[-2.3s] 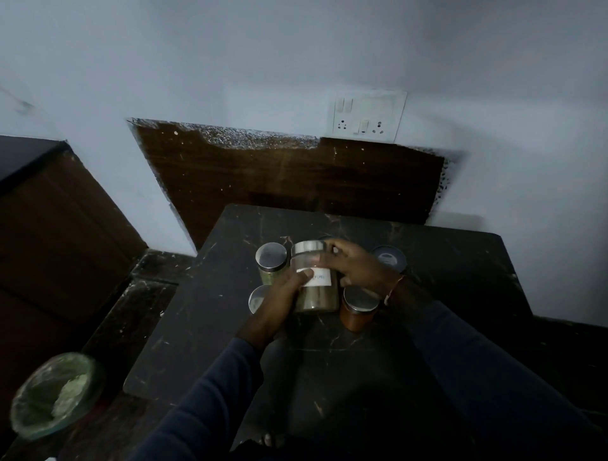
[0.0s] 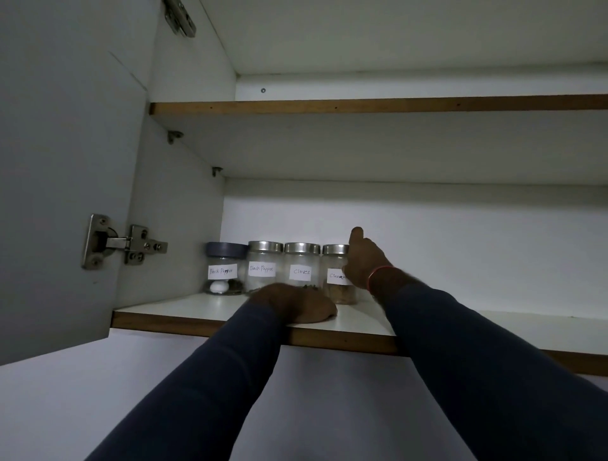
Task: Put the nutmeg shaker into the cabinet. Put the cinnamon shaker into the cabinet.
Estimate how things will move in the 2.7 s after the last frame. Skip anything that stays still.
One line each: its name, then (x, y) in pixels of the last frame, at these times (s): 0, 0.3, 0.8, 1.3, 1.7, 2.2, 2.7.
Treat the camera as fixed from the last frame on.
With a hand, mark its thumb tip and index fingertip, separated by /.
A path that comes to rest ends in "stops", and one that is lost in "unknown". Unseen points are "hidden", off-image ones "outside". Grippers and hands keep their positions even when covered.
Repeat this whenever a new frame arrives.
steel-lidded jar of brown spice: (338, 275) (339, 273) (359, 290) hidden hidden hidden hidden
left hand: (330, 310)/(320, 312) (331, 306)/(324, 308) outside unknown
right hand: (353, 265)/(355, 242) (355, 268)/(356, 255) outside unknown

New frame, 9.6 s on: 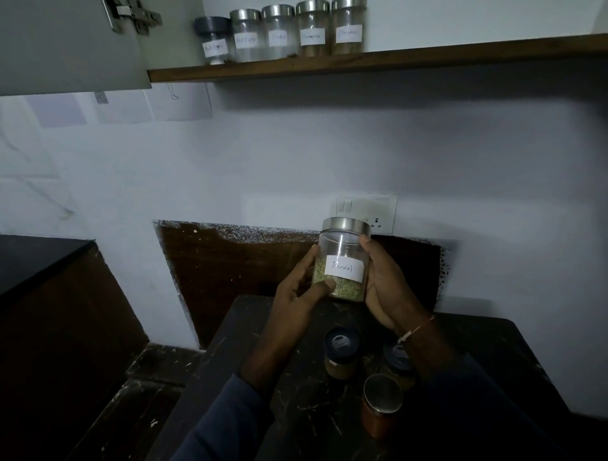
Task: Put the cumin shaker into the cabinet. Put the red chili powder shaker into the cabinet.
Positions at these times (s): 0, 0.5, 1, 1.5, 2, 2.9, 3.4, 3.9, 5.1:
steel-lidded jar of green fennel seeds: (342, 259) (362, 146) outside (387, 24) (383, 30) stops
red chili powder jar: (381, 405) (381, 405) (381, 405) (381, 405) (381, 405) (381, 405) (381, 405) (380, 403) (360, 308)
left hand: (332, 283)/(321, 244) (362, 179)/(337, 123) (391, 18)/outside (379, 44)/(372, 42) (371, 46)/(367, 52) (375, 27)/(371, 36) (386, 345)/(392, 335) (385, 417)/(378, 390) (380, 347)/(333, 307)
right hand: (361, 237)/(343, 237) (384, 103)/(367, 114) outside (379, 2)/outside (379, 9)/outside (381, 37)/(381, 47) (391, 345)/(387, 340) (374, 420)/(391, 372) (386, 302)/(381, 288)

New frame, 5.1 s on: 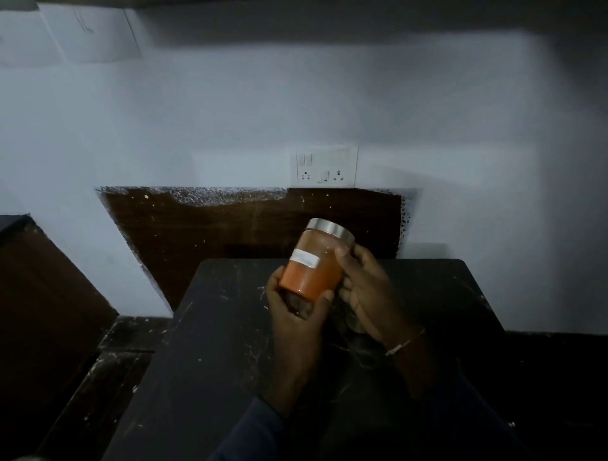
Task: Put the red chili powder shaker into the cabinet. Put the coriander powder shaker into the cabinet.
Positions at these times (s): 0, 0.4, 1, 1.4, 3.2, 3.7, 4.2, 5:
red chili powder jar: (316, 260) (321, 229) (315, 184) outside outside outside outside hidden
left hand: (333, 295)/(288, 262) (317, 266)/(297, 232) (321, 222)/(286, 179) outside unknown
right hand: (338, 252)/(337, 239) (345, 216)/(325, 211) (343, 171)/(327, 166) outside outside outside outside (373, 284)/(369, 293)

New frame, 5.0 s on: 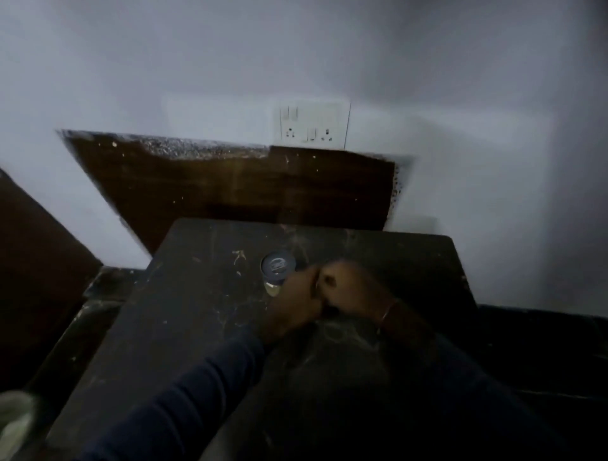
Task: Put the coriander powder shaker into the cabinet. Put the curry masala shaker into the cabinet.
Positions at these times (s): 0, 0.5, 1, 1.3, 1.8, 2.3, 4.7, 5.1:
gray-lidded coriander powder jar: hidden (330, 281) (315, 280) (301, 252) (284, 227) (305, 244) outside outside
left hand: (324, 292)/(326, 276) (312, 318)/(308, 305) (286, 293)/(291, 300) (269, 249)/(311, 259) (304, 254)/(256, 217) (293, 260)/(286, 238) unknown
right hand: (343, 262)/(339, 271) (319, 286)/(341, 255) (307, 277)/(317, 259) (314, 229)/(301, 216) (288, 213)/(292, 203) (311, 225)/(305, 210) outside outside

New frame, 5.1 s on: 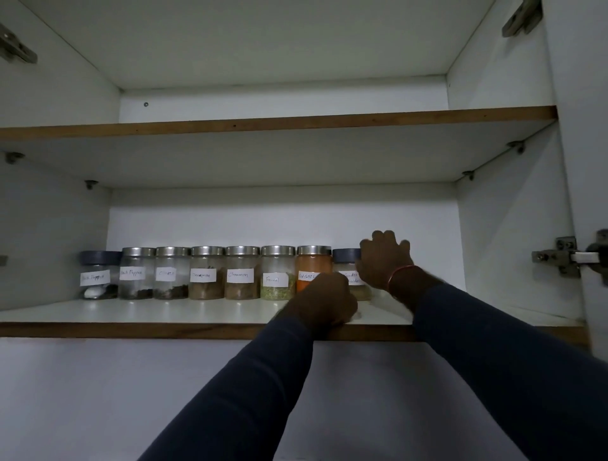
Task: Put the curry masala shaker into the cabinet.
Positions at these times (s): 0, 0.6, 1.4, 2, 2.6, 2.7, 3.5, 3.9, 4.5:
left hand: (349, 292)/(345, 298) outside outside outside outside outside outside outside outside
right hand: (360, 260)/(366, 248) outside outside outside outside outside outside outside outside

